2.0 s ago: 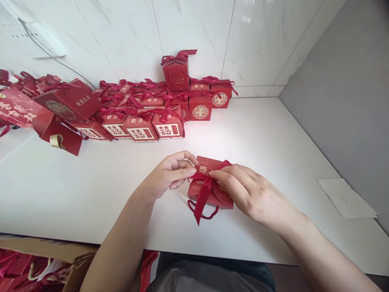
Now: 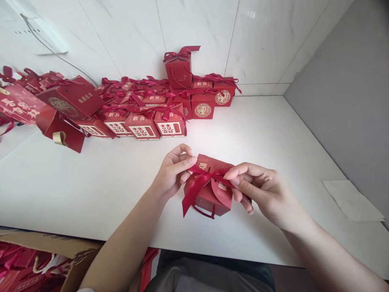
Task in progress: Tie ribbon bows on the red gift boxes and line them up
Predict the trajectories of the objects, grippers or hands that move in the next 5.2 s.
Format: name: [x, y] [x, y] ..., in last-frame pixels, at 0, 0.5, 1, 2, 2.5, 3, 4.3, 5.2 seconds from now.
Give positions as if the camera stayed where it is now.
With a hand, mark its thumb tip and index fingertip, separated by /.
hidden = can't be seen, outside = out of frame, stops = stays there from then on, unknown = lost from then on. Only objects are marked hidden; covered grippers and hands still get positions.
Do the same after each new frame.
left hand: [197, 158]/[190, 159] [199, 163]/[197, 163] [202, 165]/[197, 161] [201, 166]/[200, 166] [202, 165]/[197, 161] [200, 165]/[197, 162] [199, 167]/[198, 166] [201, 172]/[198, 170]
right hand: [232, 177]/[226, 181] [227, 184]/[218, 184] [225, 184]/[214, 185] [208, 223]/[200, 207] [222, 215]/[214, 218] [237, 211]/[236, 226] [226, 181]/[224, 178] [224, 185]/[230, 201]

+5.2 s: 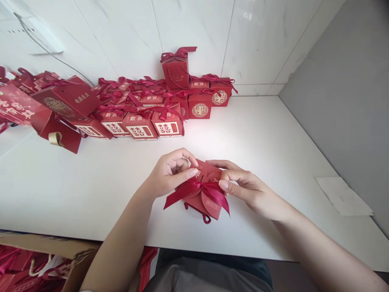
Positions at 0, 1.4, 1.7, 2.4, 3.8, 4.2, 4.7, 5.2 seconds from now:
red gift box with ribbon bow: [202, 189] [202, 180] [195, 153] [199, 153] [200, 135] [206, 129] [203, 134] [209, 142]
left hand: [198, 171]/[195, 169] [193, 199]/[202, 161] [192, 167]/[181, 136] [194, 167]/[184, 133] [186, 137]/[190, 131] [190, 137]/[186, 123] [194, 138]/[196, 130] [197, 145]/[196, 128]
right hand: [220, 183]/[226, 199] [220, 202]/[223, 144] [216, 181]/[225, 141] [206, 168]/[215, 129] [216, 156]/[218, 128] [219, 150]/[227, 125] [219, 151]/[220, 129] [216, 156]/[219, 130]

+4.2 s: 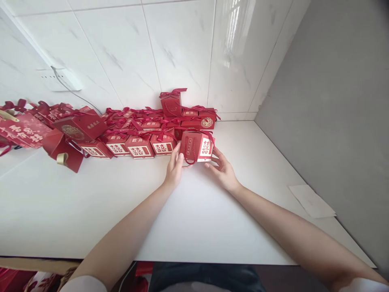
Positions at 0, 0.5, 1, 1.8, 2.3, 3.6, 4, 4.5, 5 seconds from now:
red gift box with ribbon bow: [196, 148] [194, 152] [199, 158] [194, 160] [193, 159] [202, 155] [192, 151] [197, 154] [190, 153]
left hand: [184, 155]/[180, 143] [187, 155]/[189, 149] [189, 161]/[189, 147] [178, 157]/[183, 152] [171, 153]/[175, 152] [194, 165]/[193, 149] [179, 151]/[189, 152] [191, 165]/[191, 150] [171, 151]/[191, 153]
right hand: [207, 164]/[213, 144] [207, 165]/[208, 148] [205, 170]/[207, 148] [200, 173]/[206, 149] [200, 174]/[206, 150] [214, 156]/[206, 151] [207, 165]/[208, 149] [210, 165]/[212, 153] [216, 156]/[212, 167]

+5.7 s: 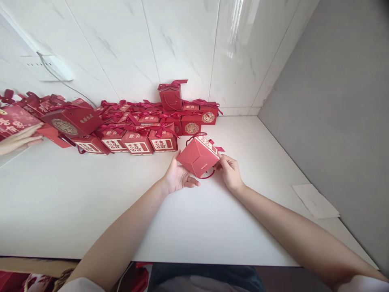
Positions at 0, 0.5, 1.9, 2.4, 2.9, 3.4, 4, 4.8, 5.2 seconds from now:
red gift box with ribbon bow: [199, 157] [199, 157] [200, 158] [200, 153] [202, 157] [198, 157] [194, 159] [189, 163] [190, 163]
left hand: [180, 150]/[205, 165] [179, 149]/[205, 166] [180, 149]/[206, 167] [181, 150]/[201, 156] [194, 175]/[187, 146] [195, 177]/[186, 145] [180, 164]/[185, 152] [172, 148]/[182, 150] [171, 150]/[174, 137]
right hand: [219, 154]/[215, 166] [219, 154]/[215, 166] [219, 154]/[216, 166] [220, 152]/[216, 157] [220, 153]/[217, 152] [218, 153]/[213, 156] [216, 155]/[214, 158] [200, 178]/[198, 182] [201, 174]/[200, 181]

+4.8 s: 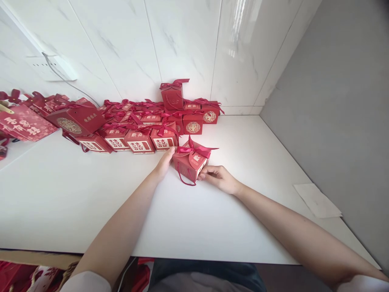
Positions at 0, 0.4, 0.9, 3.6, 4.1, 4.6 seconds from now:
left hand: [173, 147]/[183, 149] [173, 148]/[175, 136] [193, 174]/[207, 146] unknown

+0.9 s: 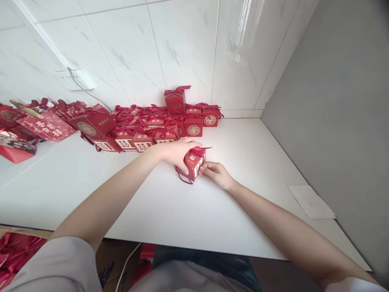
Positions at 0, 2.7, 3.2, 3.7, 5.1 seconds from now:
red gift box with ribbon bow: [165, 137] [165, 137] [165, 137] [165, 137] [180, 155]

